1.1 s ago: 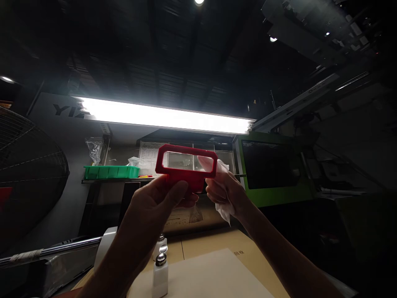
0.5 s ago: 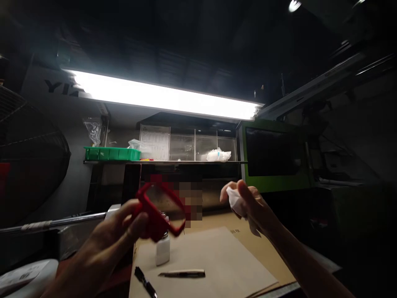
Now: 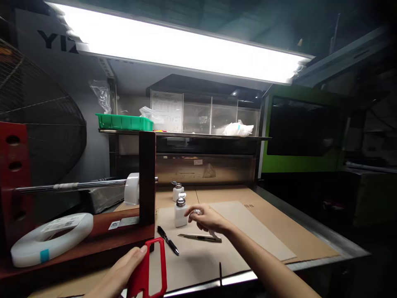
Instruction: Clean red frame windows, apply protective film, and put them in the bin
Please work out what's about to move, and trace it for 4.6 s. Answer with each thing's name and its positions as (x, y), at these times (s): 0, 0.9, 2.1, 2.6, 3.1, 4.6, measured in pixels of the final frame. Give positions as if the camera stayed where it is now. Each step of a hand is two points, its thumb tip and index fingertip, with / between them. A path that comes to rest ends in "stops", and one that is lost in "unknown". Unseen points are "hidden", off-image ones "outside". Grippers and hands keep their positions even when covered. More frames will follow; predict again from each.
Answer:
red frame with clear window: (149, 270) (112, 235) (123, 232) stops
white wiping cloth: (207, 222) (151, 222) (151, 247) (151, 247) (145, 252) hidden
craft knife with pale handle: (201, 238) (201, 238) (201, 238) (201, 238) (201, 238) (143, 206)
left hand: (150, 245)/(147, 251) (119, 210)/(122, 219) (135, 219)/(123, 227) (134, 226)/(121, 228) (133, 222)/(119, 229) (129, 214)/(118, 230)
right hand: (190, 219)/(184, 216) (131, 211)/(136, 212) (129, 251)/(133, 254) (129, 252)/(132, 255) (140, 252)/(131, 236) (156, 204)/(150, 207)

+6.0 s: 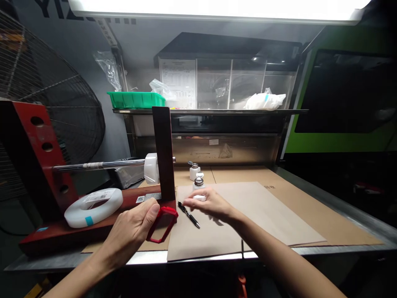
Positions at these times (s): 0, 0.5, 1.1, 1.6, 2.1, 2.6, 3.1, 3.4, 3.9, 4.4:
red frame with clear window: (161, 223) (146, 219) (133, 207) (134, 205) (136, 204) (147, 207) stops
white wiping cloth: (203, 201) (169, 226) (171, 202) (171, 206) (169, 207) (171, 229) (173, 229) (172, 221) (164, 212) (162, 217)
craft knife with pale handle: (204, 206) (219, 213) stops
right hand: (187, 201)/(187, 207) (152, 232)/(153, 233) (151, 187)/(155, 192) (157, 179)/(157, 188) (152, 189)/(156, 192) (149, 225)/(155, 227) (150, 225)/(156, 228) (153, 222)/(159, 227) (156, 218)/(149, 216) (155, 228)/(145, 223)

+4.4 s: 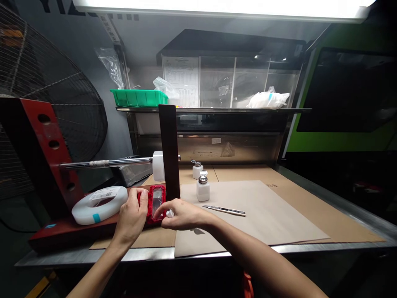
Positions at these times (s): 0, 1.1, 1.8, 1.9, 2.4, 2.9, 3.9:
red frame with clear window: (154, 204) (153, 205) (150, 205) (150, 206) (151, 206) (148, 220) outside
white wiping cloth: (170, 214) hidden hidden hidden hidden hidden outside
craft knife with pale handle: (225, 210) (222, 210) (172, 181) (169, 182) (169, 184) (222, 211) (234, 212)
left hand: (146, 190)/(146, 195) (158, 188)/(147, 195) (156, 189)/(145, 197) (156, 189)/(145, 197) (156, 190)/(145, 197) (150, 199)/(143, 208) outside
right hand: (163, 224)/(153, 220) (221, 209)/(224, 207) (182, 180)/(177, 184) (182, 181)/(177, 185) (177, 184)/(174, 188) (227, 209)/(224, 209) outside

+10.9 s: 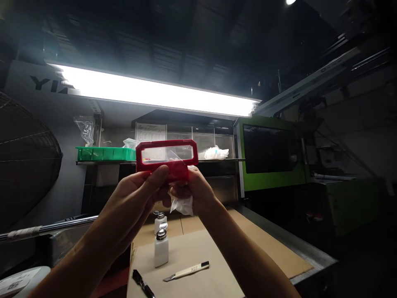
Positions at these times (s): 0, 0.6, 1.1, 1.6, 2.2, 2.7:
red frame with clear window: (167, 160) (166, 146) (162, 146) (149, 151) (147, 164) (149, 170)
white wiping cloth: (183, 201) (180, 190) (180, 190) (203, 212) (179, 195) (195, 211)
left hand: (172, 168)/(181, 175) (166, 154)/(173, 167) (164, 153)/(168, 168) (149, 156)/(154, 178) (149, 162)/(155, 180) (150, 178)/(153, 198)
right hand: (175, 176)/(186, 181) (170, 163)/(181, 169) (171, 158)/(182, 167) (181, 193)/(163, 183) (173, 189)/(161, 154) (187, 173)/(172, 164)

